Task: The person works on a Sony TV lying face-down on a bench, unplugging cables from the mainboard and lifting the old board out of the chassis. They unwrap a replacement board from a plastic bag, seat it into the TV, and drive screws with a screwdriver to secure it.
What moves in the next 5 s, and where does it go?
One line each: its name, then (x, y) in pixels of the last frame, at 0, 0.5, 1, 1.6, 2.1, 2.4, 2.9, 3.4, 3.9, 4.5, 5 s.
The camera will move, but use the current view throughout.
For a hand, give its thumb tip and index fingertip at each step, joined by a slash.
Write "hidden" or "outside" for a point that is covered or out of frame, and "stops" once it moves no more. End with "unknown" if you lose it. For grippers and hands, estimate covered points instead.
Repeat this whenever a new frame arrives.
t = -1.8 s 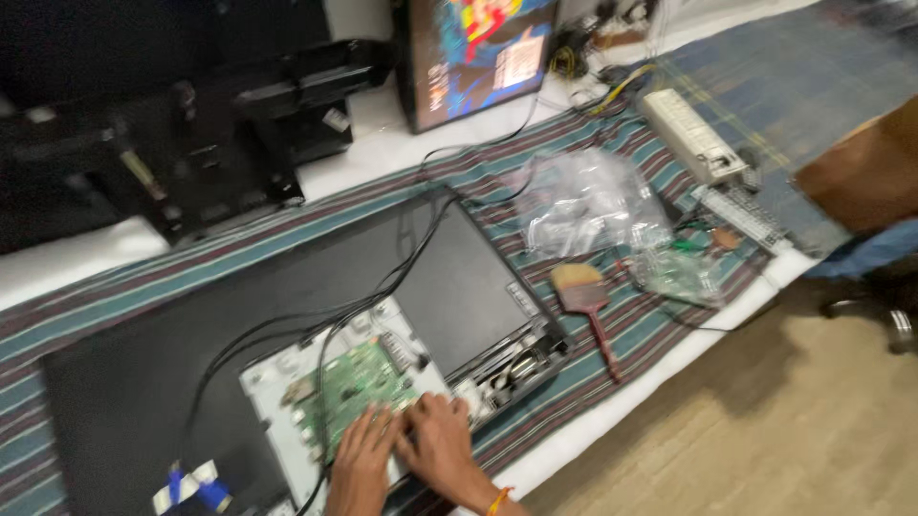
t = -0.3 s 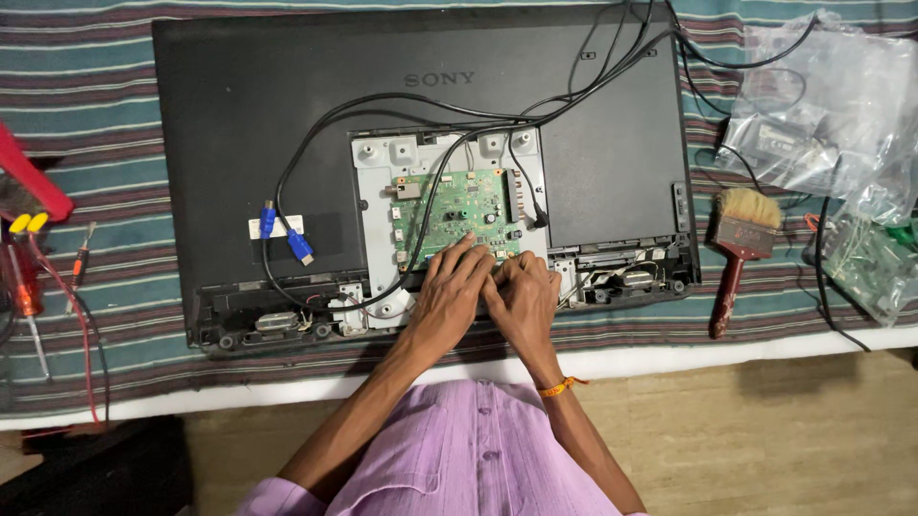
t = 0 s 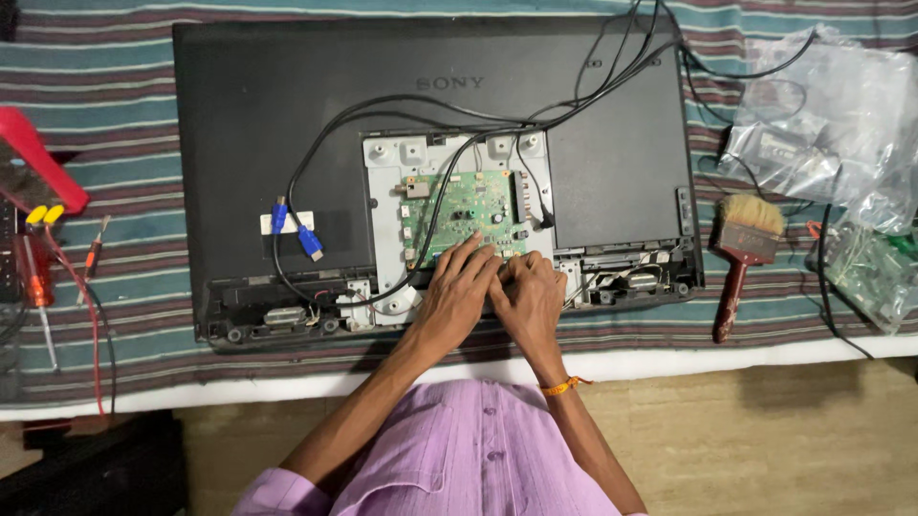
red-handled screwdriver: (39, 298) (39, 298) (39, 298) (39, 298) (39, 298) (39, 298) (39, 298) (39, 298) outside (414, 249) (577, 255)
left hand: (480, 281)/(494, 256) (472, 286)/(493, 258) (475, 285)/(493, 262) (470, 257)/(484, 233) (479, 201)/(479, 171) (484, 199)/(482, 183) (493, 185)/(482, 154) (36, 338)/outside outside (334, 329)/(337, 310) (521, 258)/(530, 247)
right hand: (491, 278)/(504, 281) (490, 274)/(503, 276) (492, 276)/(506, 280) (498, 277)/(511, 282) (474, 155)/(491, 149) (484, 149)/(494, 142) (495, 128)/(506, 138) (586, 179)/(594, 188) (547, 236)/(550, 232) (549, 266)/(565, 205) (595, 258)/(634, 226)

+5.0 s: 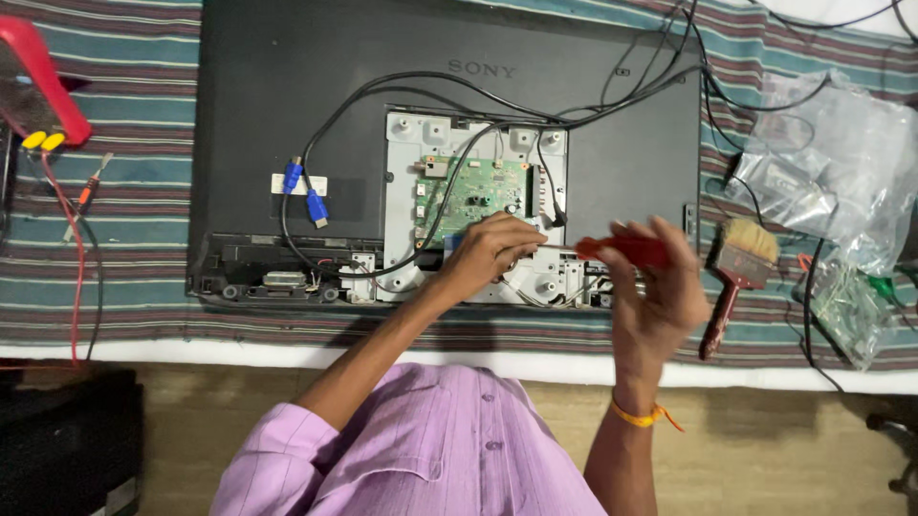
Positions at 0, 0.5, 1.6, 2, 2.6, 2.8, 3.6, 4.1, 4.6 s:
red-handled screwdriver: (591, 249) (574, 237) (564, 247) (568, 248) (560, 252) (565, 250) (550, 249) (545, 238) (571, 241)
left hand: (529, 251)/(540, 241) (532, 251)/(539, 243) (537, 242)/(547, 229) (555, 254)/(562, 246) (558, 255)/(551, 248) (556, 257)/(557, 244) (550, 257)/(535, 247) (540, 251)/(534, 238) (540, 255)/(531, 233)
right hand: (611, 253)/(656, 224) (573, 233)/(606, 194) (550, 248)/(572, 243) (565, 262)/(548, 226) (571, 269)/(561, 235) (584, 263)/(577, 243) (553, 267)/(565, 213) (532, 254)/(543, 218) (543, 244)/(570, 221)

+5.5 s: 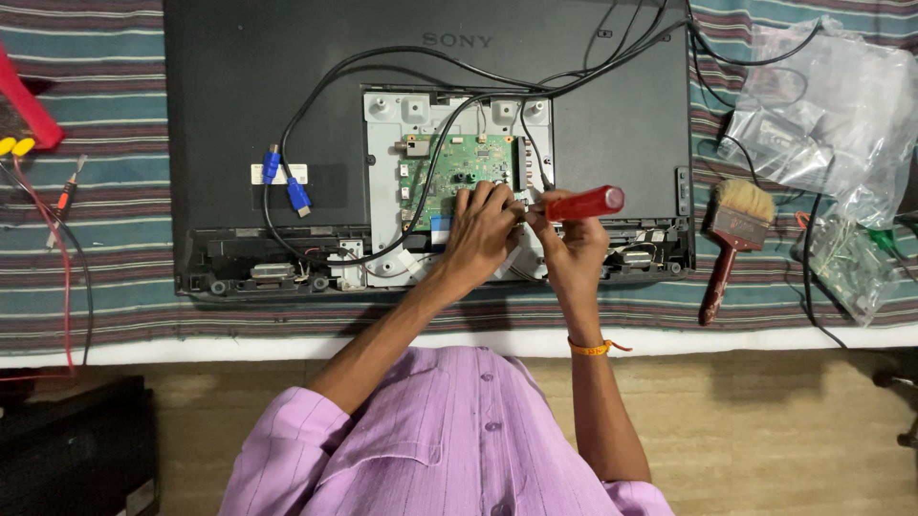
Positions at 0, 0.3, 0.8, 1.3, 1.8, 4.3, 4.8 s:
red-handled screwdriver: (556, 209) (579, 211) (617, 156) (605, 146) stops
green circuit board: (462, 179) (462, 179) (462, 179) (462, 179) (462, 179) (872, 380) outside
left hand: (515, 231)/(518, 219) (515, 232)/(514, 223) (417, 188)/(412, 180) (124, 227)/(105, 215) (226, 228)/(220, 217) unknown
right hand: (533, 215)/(548, 184) (558, 212)/(586, 173) (616, 178)/(626, 142) (554, 197)/(549, 180) (543, 216)/(549, 201) (878, 439)/(873, 431) outside

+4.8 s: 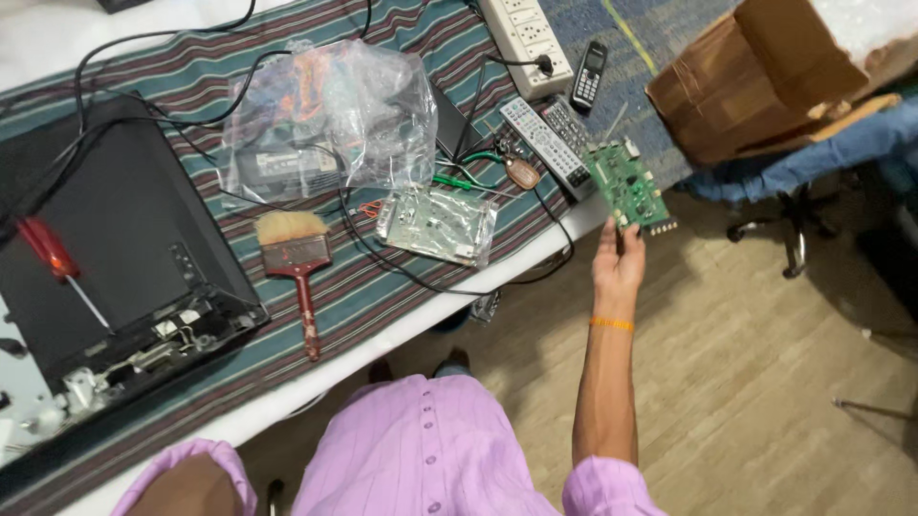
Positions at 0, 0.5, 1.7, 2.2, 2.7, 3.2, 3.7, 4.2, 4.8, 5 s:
green circuit board: (628, 186) (627, 166) (627, 166) (627, 166) hidden hidden hidden hidden hidden hidden
green circuit board: (439, 225) (439, 225) (362, 340) (301, 438) (216, 463) (139, 473) outside (142, 502) (90, 465) (95, 448)
clear plastic bag: (439, 225) (439, 225) (360, 338) (298, 436) (215, 459) (140, 468) outside (145, 498) (90, 464) (95, 445)
thin rubber band: hidden hidden hidden (198, 511) (162, 438) (2, 435) (8, 371) (202, 339) (342, 316) (326, 292)
right hand: (635, 215)/(633, 212) (566, 215)/(561, 213) (430, 353)/(438, 357) (250, 467)/(228, 461) (212, 399)/(223, 391) (39, 370)/(60, 369) (66, 338)/(74, 347) (48, 415)/(82, 410) (355, 276)/(362, 278) (388, 279)/(382, 279)

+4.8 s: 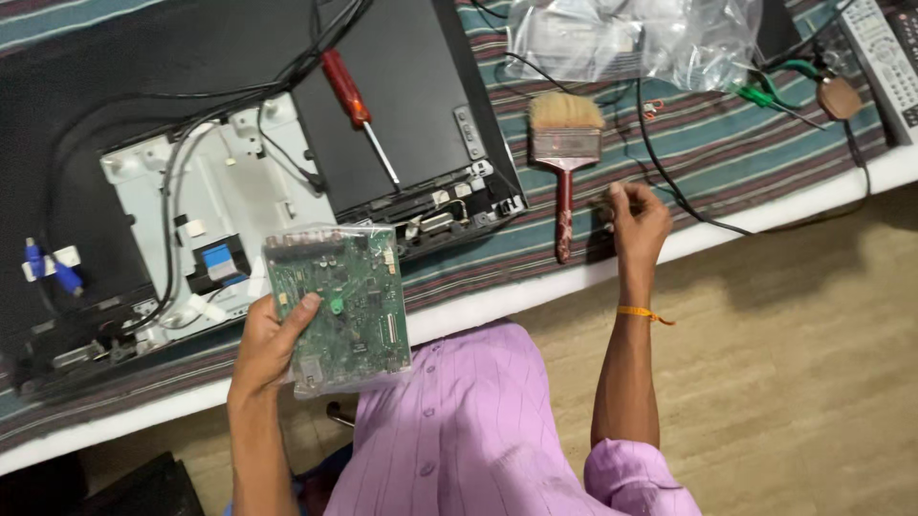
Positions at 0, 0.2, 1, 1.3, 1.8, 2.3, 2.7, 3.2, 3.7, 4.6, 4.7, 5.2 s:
green circuit board: (339, 308) (347, 293) (380, 300) (387, 321) (367, 318) (337, 353) (352, 352) (364, 326) (347, 351) (389, 350) (389, 350) (366, 314)
clear plastic bag: (339, 307) (347, 291) (380, 297) (387, 315) (392, 280) (388, 324) (403, 302) (424, 300) (431, 334) (383, 255) (382, 260) (408, 243)
thin rubber band: (608, 224) (594, 193) stops
left hand: (313, 299)/(322, 296) (320, 291)/(325, 278) (339, 289)/(347, 265) (347, 298)/(360, 274) (333, 307)/(343, 291) (316, 340)/(316, 329) (345, 315)/(342, 297) (363, 325)/(349, 307) (364, 335)/(347, 322) (372, 283)/(398, 290) (392, 292)/(408, 301) (300, 273)/(310, 301)
right hand: (621, 183)/(621, 187) (683, 193)/(664, 193) (440, 297)/(409, 279) (415, 310)/(400, 303) (503, 240)/(496, 223) (461, 309)/(452, 291) (484, 232)/(492, 221) (509, 294)/(483, 295) (520, 343)/(465, 324) (401, 323)/(405, 266) (408, 286)/(409, 269) (533, 221)/(535, 225)

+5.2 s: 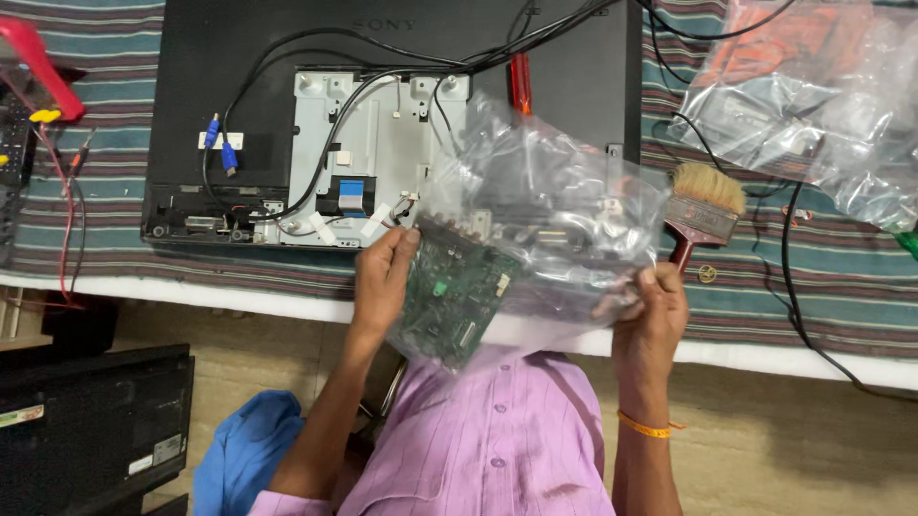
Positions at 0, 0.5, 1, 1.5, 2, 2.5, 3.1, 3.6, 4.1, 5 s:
green circuit board: (452, 292) (458, 291) (472, 311) (539, 282) (843, 375) (890, 463) (750, 344) (586, 249) (442, 225) (408, 205)
clear plastic bag: (524, 244) (525, 260) (528, 307) (557, 295) (608, 237) outside (728, 200) stops
left hand: (415, 231)/(407, 260) (449, 242)/(437, 245) (483, 276)/(468, 271) (453, 227)/(457, 202) (510, 191)/(521, 188) (856, 58)/(887, 37) (698, 250)/(690, 279) (437, 248)/(468, 254) (351, 214)/(378, 234) (320, 186)/(349, 204)
right hand: (654, 272)/(652, 276) (622, 256)/(661, 205) (576, 319)/(555, 283) (599, 308)/(593, 289) (869, 428)/(870, 426) outside (790, 405)/(785, 390) (692, 274)/(659, 250) (533, 218)/(508, 220) (499, 205)/(478, 199)

